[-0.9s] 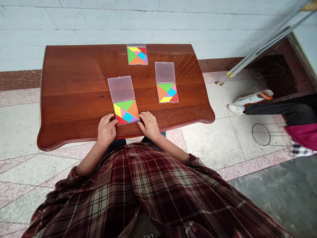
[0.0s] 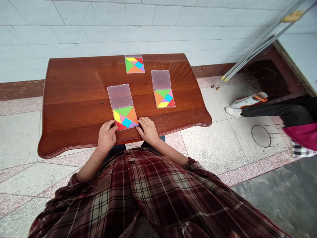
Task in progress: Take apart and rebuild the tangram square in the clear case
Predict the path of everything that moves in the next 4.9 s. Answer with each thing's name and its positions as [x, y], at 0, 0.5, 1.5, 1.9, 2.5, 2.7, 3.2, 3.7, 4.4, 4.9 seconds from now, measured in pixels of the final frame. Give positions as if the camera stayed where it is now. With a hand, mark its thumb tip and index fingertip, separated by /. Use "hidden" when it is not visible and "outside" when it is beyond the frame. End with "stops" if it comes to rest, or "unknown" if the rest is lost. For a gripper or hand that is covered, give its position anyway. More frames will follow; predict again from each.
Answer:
left hand: [113, 131]/[119, 128] [112, 131]/[119, 128] [113, 131]/[118, 125] [116, 129]/[118, 125] [120, 129]/[119, 124] stops
right hand: [137, 127]/[136, 122] [137, 127]/[136, 122] [137, 126]/[137, 119] [138, 125]/[137, 120] [138, 125]/[137, 120] [138, 125]/[137, 120] [137, 125]/[136, 121] [138, 125]/[137, 121] [134, 115]/[131, 108] [136, 114]/[129, 108]

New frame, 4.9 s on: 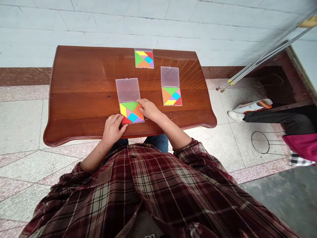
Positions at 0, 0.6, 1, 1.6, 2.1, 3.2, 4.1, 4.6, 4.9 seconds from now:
right hand: [142, 109]/[136, 103] [133, 110]/[133, 105] [133, 110]/[133, 106] [134, 109]/[132, 106] [134, 109]/[132, 105] [133, 110]/[132, 106] [133, 108]/[129, 102] [131, 107]/[129, 105] [133, 110]/[131, 106]

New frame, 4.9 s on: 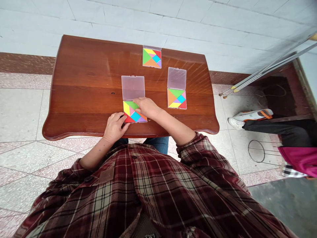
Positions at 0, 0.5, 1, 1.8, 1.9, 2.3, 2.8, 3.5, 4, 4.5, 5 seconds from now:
blue square tangram piece: [136, 117] [134, 118] [136, 112] [161, 113] stops
small pink triangle tangram piece: [132, 111] [132, 111] [132, 111] [132, 111] hidden hidden hidden hidden [157, 108] stops
yellow parallelogram tangram piece: [127, 108] [127, 108] [127, 108] [127, 108] [127, 108] [127, 108] [127, 108] [127, 108] [127, 108] [127, 106] [119, 97]
right hand: [136, 109]/[134, 104] [138, 120]/[130, 116] [139, 112]/[137, 112] [133, 112]/[129, 109] [132, 113]/[127, 109] [129, 113]/[129, 112] [127, 111]/[126, 111] [139, 96]/[136, 98] [157, 106]/[155, 108] [128, 111]/[129, 105] [132, 111]/[130, 109]

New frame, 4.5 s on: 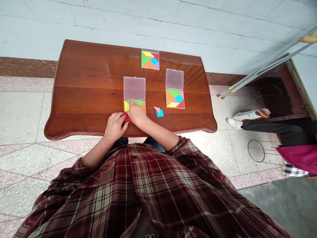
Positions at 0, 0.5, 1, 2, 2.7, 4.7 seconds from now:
yellow parallelogram tangram piece: [127, 106] [119, 98] [116, 95] [156, 107] [166, 111] [166, 110]
red triangle tangram piece: [127, 118] [127, 118] [127, 118] [127, 118] [130, 118] [162, 115]
left hand: [128, 122]/[127, 117] [128, 122]/[128, 117] [117, 101]/[115, 96] [135, 107]/[137, 108] [126, 120]/[128, 117] [125, 112]/[127, 106]
right hand: [128, 111]/[129, 106] [132, 111]/[130, 109] [129, 108]/[127, 105] [154, 110]/[155, 109] [167, 113]/[169, 108] [147, 112]/[145, 107]

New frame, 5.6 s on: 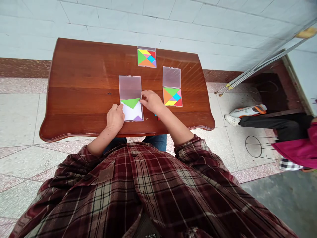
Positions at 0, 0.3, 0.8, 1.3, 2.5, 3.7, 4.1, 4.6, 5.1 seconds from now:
large green triangle tangram piece: [131, 102] [129, 103] [125, 100] [128, 103] [153, 115] [136, 109] [139, 108] [143, 109] [143, 109]
small purple triangle tangram piece: [138, 119] [138, 119] [138, 119] [138, 119] [138, 116] [122, 110] [122, 110] [119, 108] [117, 105]
left hand: [121, 111]/[122, 105] [121, 112]/[123, 107] [121, 112]/[122, 106] [121, 111]/[121, 105] [134, 117]/[137, 115] [122, 113]/[123, 107] [121, 113]/[122, 107] [118, 109]/[119, 107] [115, 107]/[114, 105]
right hand: [143, 101]/[141, 95] [137, 106]/[133, 101] [126, 106]/[128, 100] [127, 105]/[132, 104] [148, 114]/[151, 114] [135, 114]/[134, 106] [137, 112]/[136, 104] [154, 114]/[152, 111] [164, 110]/[162, 106]

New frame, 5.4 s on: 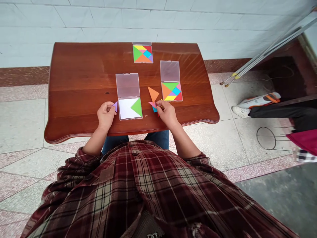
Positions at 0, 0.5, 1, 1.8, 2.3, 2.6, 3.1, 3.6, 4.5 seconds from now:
large orange triangle tangram piece: [153, 94] [153, 94] [152, 92] [142, 99] [134, 105] [128, 110] [126, 115] [124, 116] [130, 115]
left hand: [114, 108]/[113, 106] [113, 108]/[112, 107] [109, 110]/[108, 110] [109, 111]/[109, 112] stops
right hand: [157, 108]/[155, 106] [158, 109]/[155, 108] [150, 97]/[154, 92] unknown

